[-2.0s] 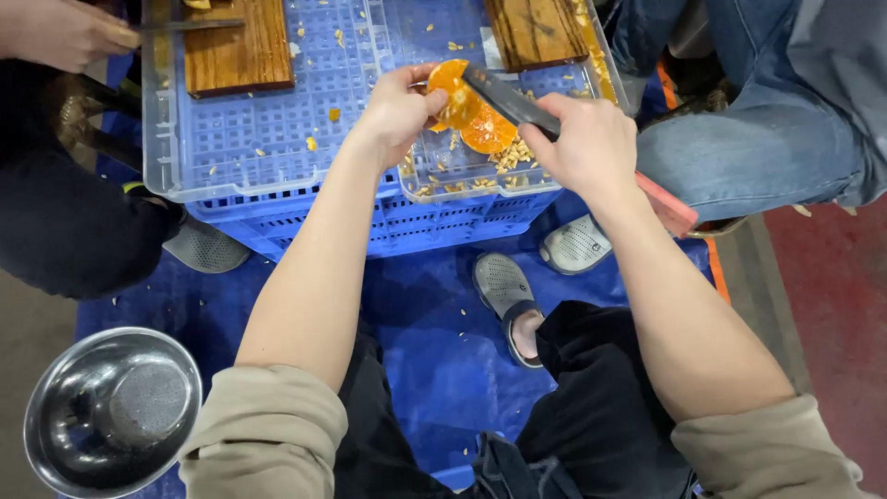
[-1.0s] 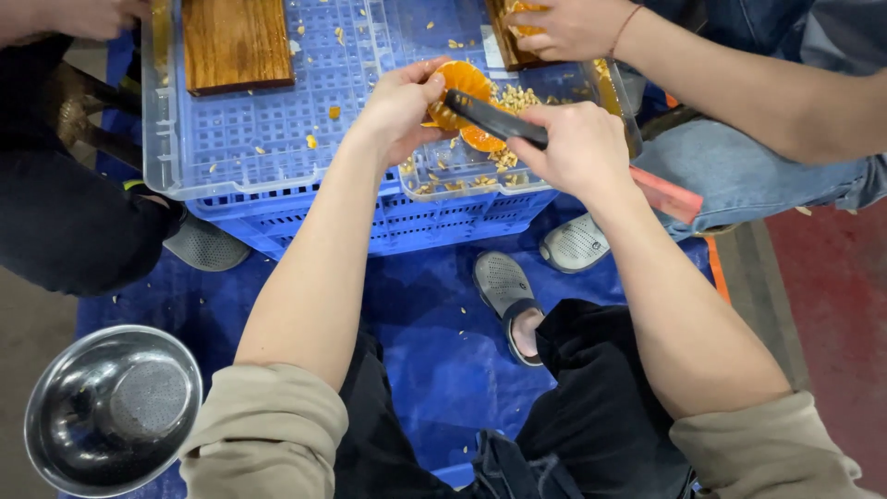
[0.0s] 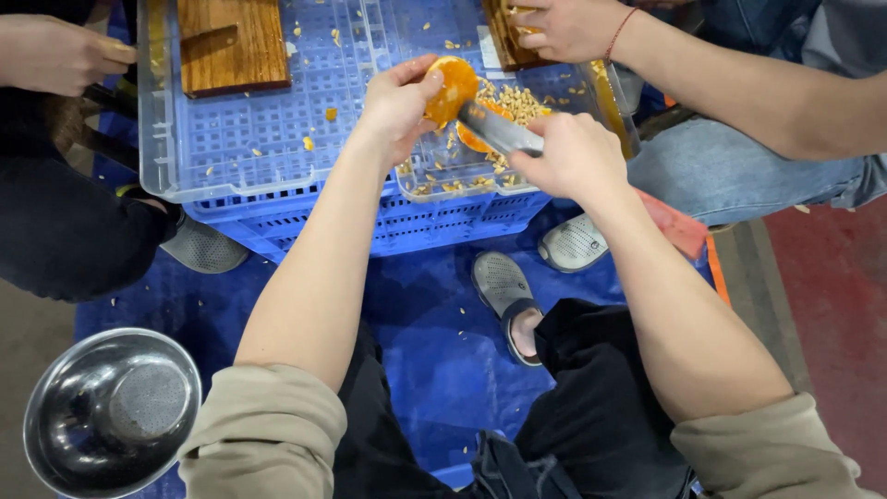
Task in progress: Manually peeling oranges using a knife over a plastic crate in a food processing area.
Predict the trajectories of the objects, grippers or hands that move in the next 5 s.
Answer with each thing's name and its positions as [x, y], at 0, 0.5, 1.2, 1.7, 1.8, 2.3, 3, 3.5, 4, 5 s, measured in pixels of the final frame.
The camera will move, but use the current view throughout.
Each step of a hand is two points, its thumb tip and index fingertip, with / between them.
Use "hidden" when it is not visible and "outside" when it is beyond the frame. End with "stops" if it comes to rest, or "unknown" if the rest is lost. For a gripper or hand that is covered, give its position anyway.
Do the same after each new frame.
cut orange half: [450, 90] [451, 87] [440, 77] [451, 95] [453, 96] [451, 100] [449, 120] [446, 108] [446, 97] [444, 93]
knife with red handle: [527, 141] [524, 129] [522, 129] [522, 122] [524, 123] [523, 120] [530, 128] [534, 123] [524, 147] [539, 152]
left hand: [440, 76]/[438, 60] [437, 78]/[442, 67] [424, 74]/[417, 63] [443, 89]/[443, 66] [442, 89]/[443, 69] [441, 83]/[445, 70] [446, 83]/[456, 77] [431, 76]/[440, 66] [426, 70]/[429, 58] [422, 69]/[427, 54]
right hand: [518, 157]/[537, 160] [514, 136]/[524, 128] [515, 138]/[525, 129] [512, 130]/[524, 123] [515, 131]/[525, 124] [516, 130]/[529, 127] [523, 135]/[525, 118] [526, 133]/[537, 126] [509, 157]/[528, 158] [537, 169]/[550, 164]

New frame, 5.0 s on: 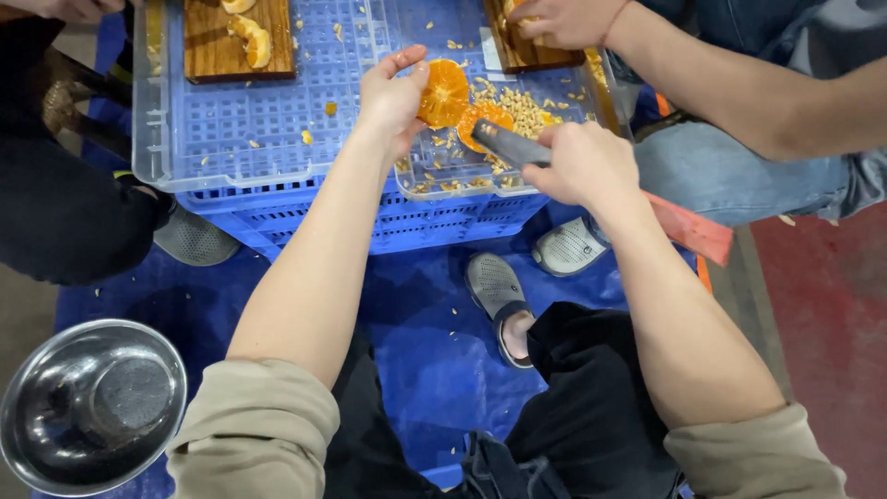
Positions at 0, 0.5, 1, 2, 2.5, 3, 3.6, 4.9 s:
cut orange half: [442, 93] [457, 99] [457, 98] [483, 80] [457, 74] [437, 82] [439, 82] [445, 86]
knife with red handle: [535, 155] [512, 167] [538, 128] [525, 141] [532, 120] [527, 120] [517, 124] [527, 120]
left hand: [421, 68]/[426, 53] [443, 66]/[452, 56] [445, 84]/[447, 82] [493, 117]/[487, 95] [475, 106]/[470, 80] [444, 93]/[435, 78] [448, 83]/[442, 72] [441, 88]/[439, 56]
right hand: [532, 171]/[545, 167] [498, 180]/[543, 174] [525, 136]/[540, 151] [506, 144]/[514, 158] [517, 123]/[525, 124] [521, 131]/[538, 111] [505, 133]/[522, 131] [518, 125]/[528, 109]

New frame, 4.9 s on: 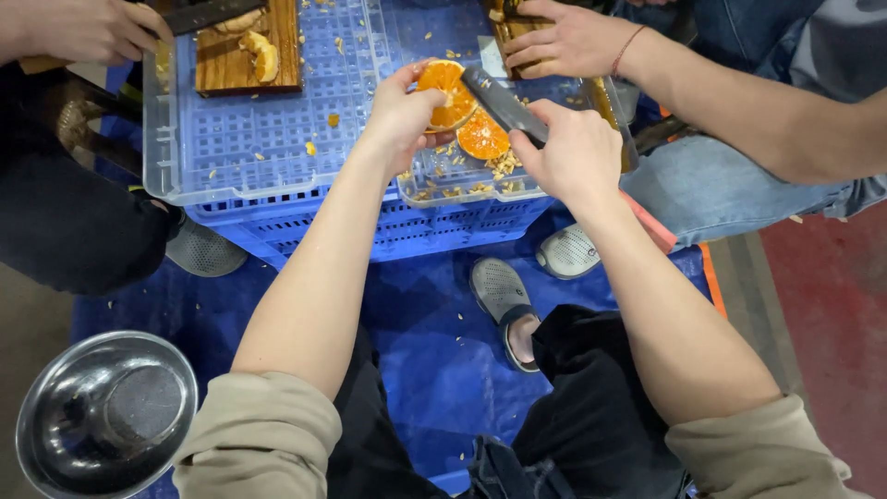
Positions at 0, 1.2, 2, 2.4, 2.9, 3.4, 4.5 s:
knife with red handle: [527, 125] [518, 145] [531, 125] [523, 130] [525, 131] [523, 131] [523, 123]
left hand: [441, 96]/[438, 65] [425, 82]/[426, 60] [430, 80]/[433, 61] [434, 80]/[437, 64] [435, 81]/[440, 66] [432, 78]/[431, 63] [442, 95]/[443, 72]
right hand: [518, 130]/[527, 114] [506, 156]/[516, 149] [524, 135]/[533, 131] [515, 142]/[527, 124] [519, 140]/[526, 129] [516, 141]/[527, 123] [517, 132]/[527, 123]

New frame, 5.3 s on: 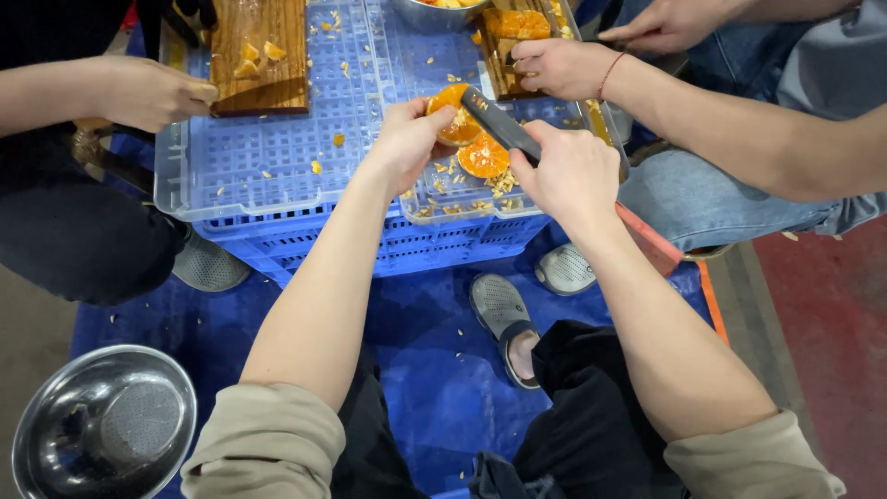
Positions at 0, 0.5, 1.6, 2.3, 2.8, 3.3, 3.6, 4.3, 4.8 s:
knife with red handle: [521, 140] [525, 152] [519, 153] [520, 144] [534, 133] [520, 148] [529, 139] [518, 160] [526, 151]
left hand: [453, 110]/[458, 109] [456, 111]/[450, 110] [458, 95]/[451, 108] [454, 99]/[445, 109] [449, 112]/[440, 110] [452, 114]/[439, 107] [451, 110]/[438, 104] [449, 113]/[442, 107] [453, 117]/[445, 100]
right hand: [521, 150]/[533, 151] [506, 163]/[519, 144] [498, 165]/[511, 151] [516, 149]/[524, 134] [528, 146]/[540, 130] [514, 155]/[522, 140] [527, 153]/[536, 136] [510, 167]/[518, 151] [516, 163]/[528, 141]

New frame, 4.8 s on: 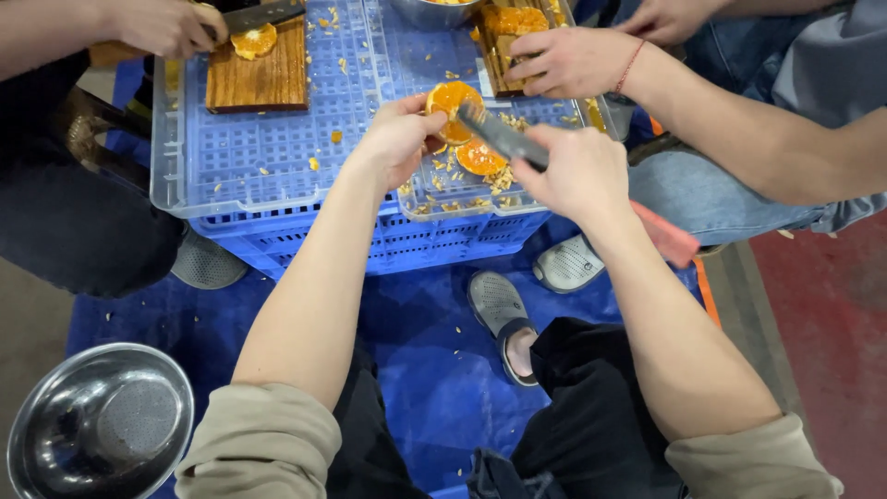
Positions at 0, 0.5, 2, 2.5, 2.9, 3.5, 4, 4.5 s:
cut orange half: [455, 111] [457, 116] [460, 105] [450, 102] stops
left hand: [451, 114]/[443, 98] [454, 105]/[450, 102] [445, 96]/[443, 98] [433, 97]/[442, 91] [440, 104]/[443, 93] [442, 102]/[435, 87] [439, 102]/[433, 93] [452, 109]/[438, 95]
right hand: [514, 161]/[526, 138] [517, 154]/[530, 135] [506, 165]/[515, 147] [529, 152]/[545, 150] [523, 154]/[538, 146] [520, 160]/[533, 164] [518, 159]/[533, 140] [515, 166]/[526, 148]

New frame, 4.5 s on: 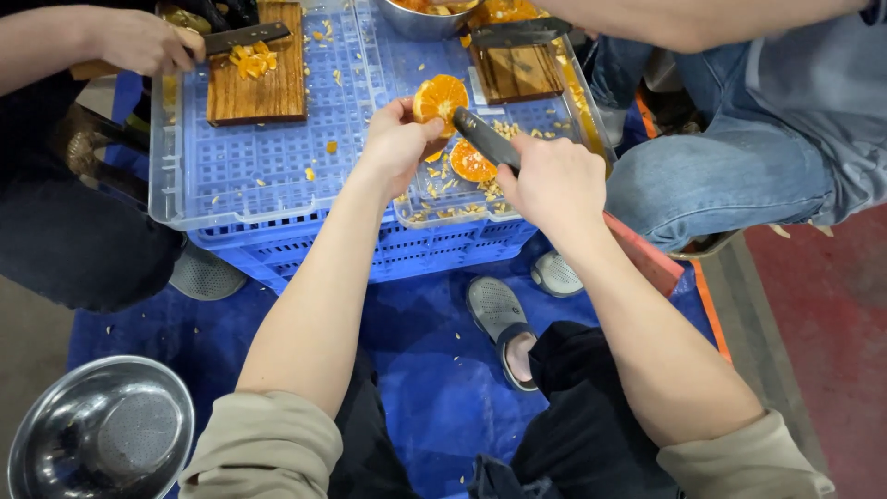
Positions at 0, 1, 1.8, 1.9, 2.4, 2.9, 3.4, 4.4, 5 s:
cut orange half: [441, 104] [439, 107] [439, 105] [449, 110] [436, 113] [436, 118] [444, 117] [432, 117] [431, 120]
knife with red handle: [504, 154] [503, 162] [499, 162] [499, 158] [505, 147] [514, 147] [523, 142] [520, 143] [505, 149]
left hand: [443, 117]/[429, 103] [444, 120]/[428, 106] [449, 124]/[429, 104] [458, 128]/[439, 109] [438, 114]/[418, 103] [437, 131]/[416, 108] [438, 134]/[425, 107] [440, 119]/[426, 103] [447, 121]/[424, 104]
right hand: [505, 171]/[517, 154] [488, 175]/[500, 161] [485, 171]/[496, 165] [484, 165]/[493, 159] [489, 164]/[502, 154] [497, 160]/[514, 144] [513, 155]/[534, 134] [503, 153]/[519, 137] [506, 163]/[517, 141]

